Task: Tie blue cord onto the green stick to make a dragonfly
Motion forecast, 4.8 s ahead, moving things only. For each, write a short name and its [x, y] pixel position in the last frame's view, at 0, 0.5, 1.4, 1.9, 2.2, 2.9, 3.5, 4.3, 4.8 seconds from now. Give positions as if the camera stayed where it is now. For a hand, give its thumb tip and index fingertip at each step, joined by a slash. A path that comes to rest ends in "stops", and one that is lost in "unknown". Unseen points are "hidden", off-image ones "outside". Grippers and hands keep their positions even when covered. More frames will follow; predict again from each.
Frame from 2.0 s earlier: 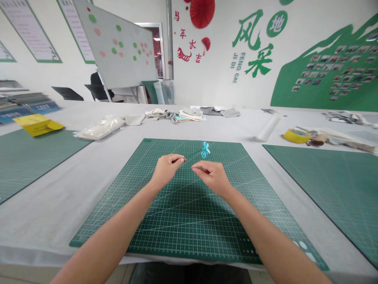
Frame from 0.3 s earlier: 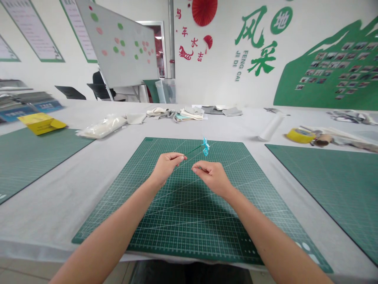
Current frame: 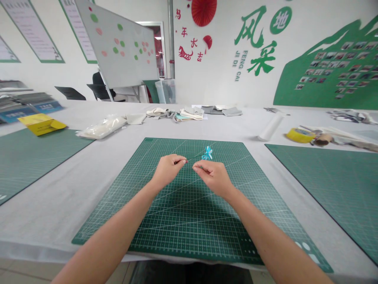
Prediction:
green stick with blue cord dragonfly: [206, 154] [212, 179] [205, 145] [205, 152] [210, 156] [224, 173] [206, 144] [211, 157] [224, 195]
left hand: [185, 161]/[189, 163] [192, 175]/[195, 179] [185, 157]/[188, 159] [185, 160]/[188, 162] [186, 164]/[188, 167] [193, 170]/[197, 175] [186, 157]/[188, 159] [187, 165]/[190, 167] [195, 181]/[198, 187]
right hand: [196, 168]/[193, 172] [203, 162]/[200, 165] [195, 169]/[196, 173] [193, 172]/[193, 176] [196, 168]/[194, 172] [202, 164]/[203, 165] [195, 170]/[195, 174] [196, 167]/[195, 172] [201, 167]/[202, 170]

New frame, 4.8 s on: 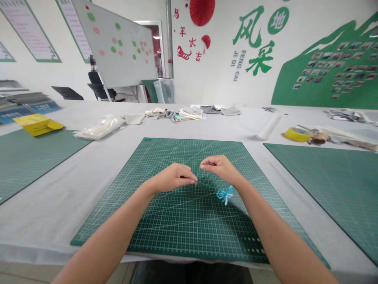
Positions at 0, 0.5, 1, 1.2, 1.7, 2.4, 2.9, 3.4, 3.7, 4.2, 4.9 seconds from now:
green stick with blue cord dragonfly: [223, 194] [208, 144] [205, 144] [205, 145] [211, 152] [221, 164] [205, 144] [207, 153] [212, 163] [224, 187] [206, 144]
left hand: [195, 181]/[198, 187] [186, 157]/[189, 160] [186, 157]/[188, 158] [186, 158]/[188, 160] [188, 167]/[191, 171] [191, 167]/[194, 170] [185, 157]/[188, 158] [185, 161]/[188, 163] [187, 168]/[190, 172] [193, 177]/[197, 182] [187, 158]/[189, 156]
right hand: [201, 167]/[201, 170] [197, 167]/[198, 170] [194, 169]/[195, 172] [193, 170]/[194, 174] [198, 166]/[197, 170] [198, 167]/[199, 169] [193, 167]/[194, 169] [194, 168]/[193, 173] [197, 165]/[194, 169] [200, 166]/[200, 168] [196, 165]/[197, 167]

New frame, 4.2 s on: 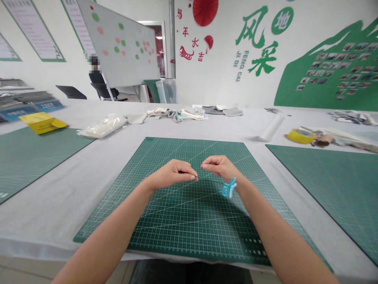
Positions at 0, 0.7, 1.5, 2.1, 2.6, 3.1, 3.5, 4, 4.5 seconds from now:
green stick with blue cord dragonfly: [226, 187] [208, 144] [212, 146] [204, 139] [211, 145] [201, 141] [214, 150] [212, 148] [196, 152]
left hand: [195, 177]/[199, 182] [189, 158]/[191, 156] [192, 161]/[194, 158] [187, 156]/[189, 153] [191, 160]/[194, 158] [189, 160]/[190, 157] [196, 165]/[199, 162] [196, 163]/[199, 165] [193, 161]/[195, 161]
right hand: [202, 166]/[202, 168] [198, 165]/[198, 167] [215, 154]/[212, 157] [231, 153]/[230, 154] [198, 165]/[194, 157] [204, 155]/[198, 152] [200, 158]/[200, 170] [200, 158]/[201, 168] [189, 170]/[193, 179]

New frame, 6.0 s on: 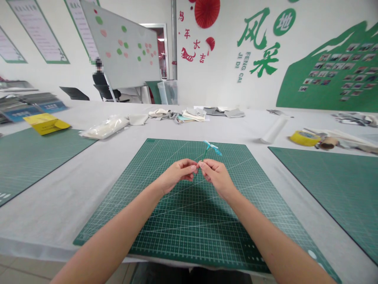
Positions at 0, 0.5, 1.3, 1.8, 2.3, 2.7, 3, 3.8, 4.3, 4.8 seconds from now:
green stick with blue cord dragonfly: [210, 149] [210, 146] [219, 156] [217, 183] [220, 157] [203, 145] [204, 147] [212, 172] [231, 189] [205, 140]
left hand: [197, 167]/[198, 168] [197, 166]/[196, 170] [192, 168]/[196, 171] [192, 172]/[197, 178] [190, 163]/[194, 167] [181, 156]/[186, 158] [181, 158]/[186, 159] [190, 168]/[192, 171] [197, 175]/[201, 181] [184, 155]/[188, 157]
right hand: [199, 164]/[200, 173] [200, 164]/[197, 166] [206, 165]/[201, 166] [210, 160]/[207, 162] [206, 164]/[205, 165] [198, 173]/[190, 174] [197, 174]/[189, 176] [209, 163]/[204, 163] [211, 160]/[208, 161] [202, 166]/[197, 167]

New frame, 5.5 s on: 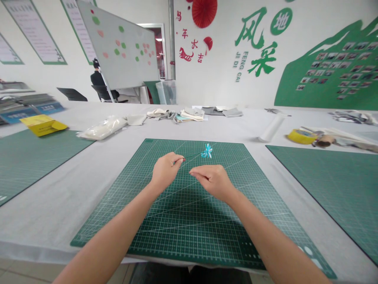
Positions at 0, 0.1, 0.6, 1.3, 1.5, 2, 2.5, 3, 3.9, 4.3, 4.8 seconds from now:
green stick with blue cord dragonfly: [206, 151] [209, 157] [211, 174] [220, 157] [207, 147] [204, 151] [210, 160] [219, 189] [205, 146] [205, 149] [214, 166]
left hand: [181, 160]/[185, 161] [184, 162]/[188, 164] [191, 171]/[193, 173] [189, 163]/[194, 166] [183, 159]/[188, 160] [180, 159]/[185, 161] [185, 165]/[187, 168] [193, 177]/[196, 181] [183, 158]/[187, 160] [182, 160]/[187, 161] [188, 168]/[191, 172]
right hand: [194, 173]/[188, 176] [196, 171]/[190, 173] [206, 161]/[201, 161] [203, 164]/[201, 166] [197, 171]/[194, 174] [193, 176]/[189, 180] [195, 171]/[191, 174] [206, 160]/[203, 162] [196, 171]/[192, 174] [194, 175]/[189, 178] [199, 166]/[194, 169]

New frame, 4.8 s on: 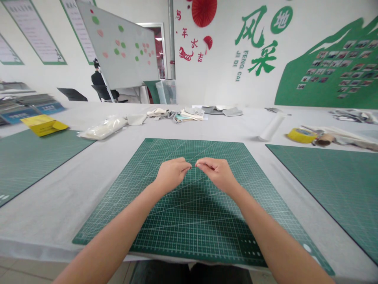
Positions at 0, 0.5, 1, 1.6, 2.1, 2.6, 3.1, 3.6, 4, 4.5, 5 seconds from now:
green stick with blue cord dragonfly: [214, 165] [227, 187] [208, 146] [205, 149] [206, 151] [212, 179] [224, 177] [204, 143] [204, 147] [212, 159] [220, 188]
left hand: [188, 167]/[191, 170] [193, 173]/[199, 179] [185, 159]/[189, 160] [182, 160]/[186, 161] [183, 161]/[187, 162] [189, 171]/[193, 174] [192, 169]/[197, 173] [182, 157]/[186, 158] [182, 158]/[186, 160] [186, 164]/[189, 168] [193, 175]/[197, 180]
right hand: [199, 165]/[194, 168] [204, 161]/[203, 165] [196, 170]/[194, 173] [193, 172]/[190, 176] [194, 170]/[192, 174] [203, 161]/[199, 164] [203, 162]/[201, 164] [197, 167]/[192, 170] [194, 170]/[189, 174] [196, 169]/[192, 173] [204, 161]/[203, 163]

